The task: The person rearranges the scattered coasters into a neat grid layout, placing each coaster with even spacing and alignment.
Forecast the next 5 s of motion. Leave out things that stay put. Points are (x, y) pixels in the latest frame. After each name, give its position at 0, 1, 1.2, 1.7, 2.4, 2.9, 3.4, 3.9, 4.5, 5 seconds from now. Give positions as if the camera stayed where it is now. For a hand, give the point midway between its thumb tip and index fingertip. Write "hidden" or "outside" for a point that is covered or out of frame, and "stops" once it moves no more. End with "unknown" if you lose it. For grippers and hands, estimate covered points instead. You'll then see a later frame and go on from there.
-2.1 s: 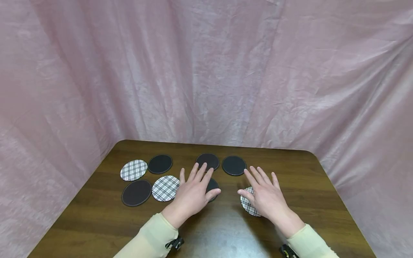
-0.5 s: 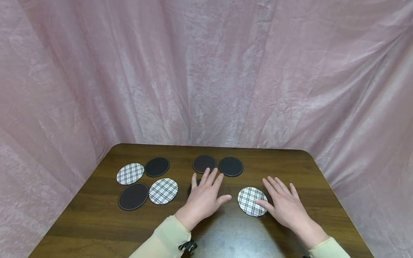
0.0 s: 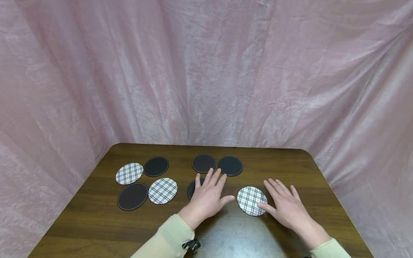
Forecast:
white plaid coaster: (252, 201) (252, 201) (252, 201) (252, 201) (253, 201) (253, 201) (257, 197) stops
right hand: (258, 192) (260, 202) (259, 203) (258, 204) (257, 204) (258, 204) (262, 200) (263, 197) stops

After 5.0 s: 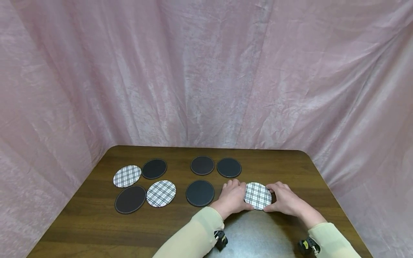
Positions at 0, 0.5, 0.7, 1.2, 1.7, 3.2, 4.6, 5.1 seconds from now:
black round coaster: (229, 168) (229, 168) (229, 168) (229, 168) (229, 168) (230, 169) (233, 168) (239, 166)
left hand: (246, 198) (239, 186) (233, 180) unknown
right hand: (262, 198) (259, 185) (255, 180) (248, 172) (241, 169) (236, 170) (238, 170) (245, 169)

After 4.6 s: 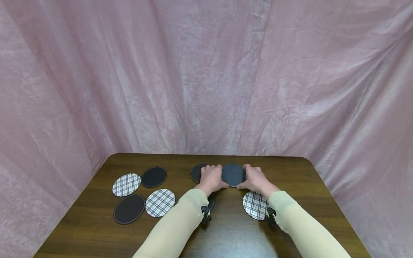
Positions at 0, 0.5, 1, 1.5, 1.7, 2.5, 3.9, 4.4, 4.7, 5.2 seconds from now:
black round coaster: (233, 175) (239, 174) (247, 177) (251, 177) (252, 178) stops
left hand: (223, 178) (229, 175) (235, 177) (239, 178) (240, 179) (241, 181) (222, 175) (207, 177) (199, 183) (195, 194)
right hand: (238, 178) (245, 176) (252, 178) (256, 179) (257, 180) (259, 181) (243, 180) (229, 185) (222, 189) (212, 197)

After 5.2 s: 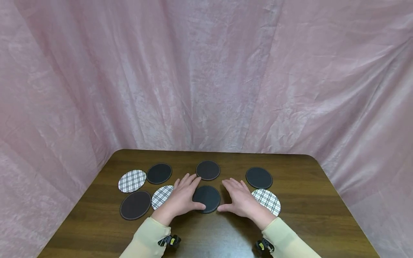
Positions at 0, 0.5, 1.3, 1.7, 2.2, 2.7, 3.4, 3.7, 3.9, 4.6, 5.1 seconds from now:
black round coaster: (206, 199) (206, 199) (206, 199) (206, 200) (206, 200) (206, 200) (206, 199) (206, 199) (208, 198) (219, 196) (226, 197)
left hand: (201, 191) (198, 196) (197, 200) (197, 200) (197, 200) (197, 200) (198, 200) (199, 200) (200, 199) (211, 196) (218, 197)
right hand: (218, 195) (213, 199) (212, 200) (212, 200) (211, 200) (211, 200) (211, 200) (212, 200) (213, 200) (224, 198) (232, 198)

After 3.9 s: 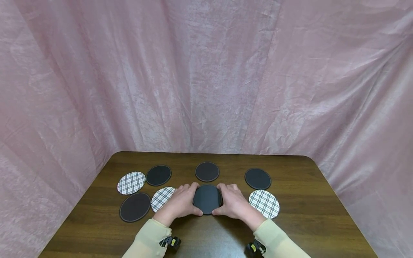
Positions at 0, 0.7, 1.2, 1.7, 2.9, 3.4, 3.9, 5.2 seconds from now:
black round coaster: (208, 199) (218, 197) (226, 198) (228, 199) (233, 201) stops
left hand: (200, 200) (211, 197) (218, 198) (219, 199) (225, 202) (225, 202) (225, 201) (204, 177)
right hand: (213, 200) (224, 198) (232, 199) (234, 201) (241, 203) (242, 203) (241, 203) (228, 180)

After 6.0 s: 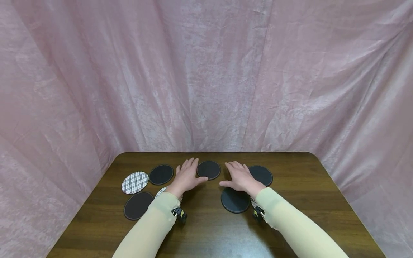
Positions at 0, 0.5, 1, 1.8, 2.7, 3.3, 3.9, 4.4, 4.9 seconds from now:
dark brown round coaster: (209, 171) (209, 171) (209, 171) (209, 171) (209, 172) (211, 172) (220, 171) (227, 172) (231, 172)
left hand: (200, 167) (199, 167) (199, 169) (200, 173) (201, 176) (202, 176) (211, 175) (218, 173) (222, 174)

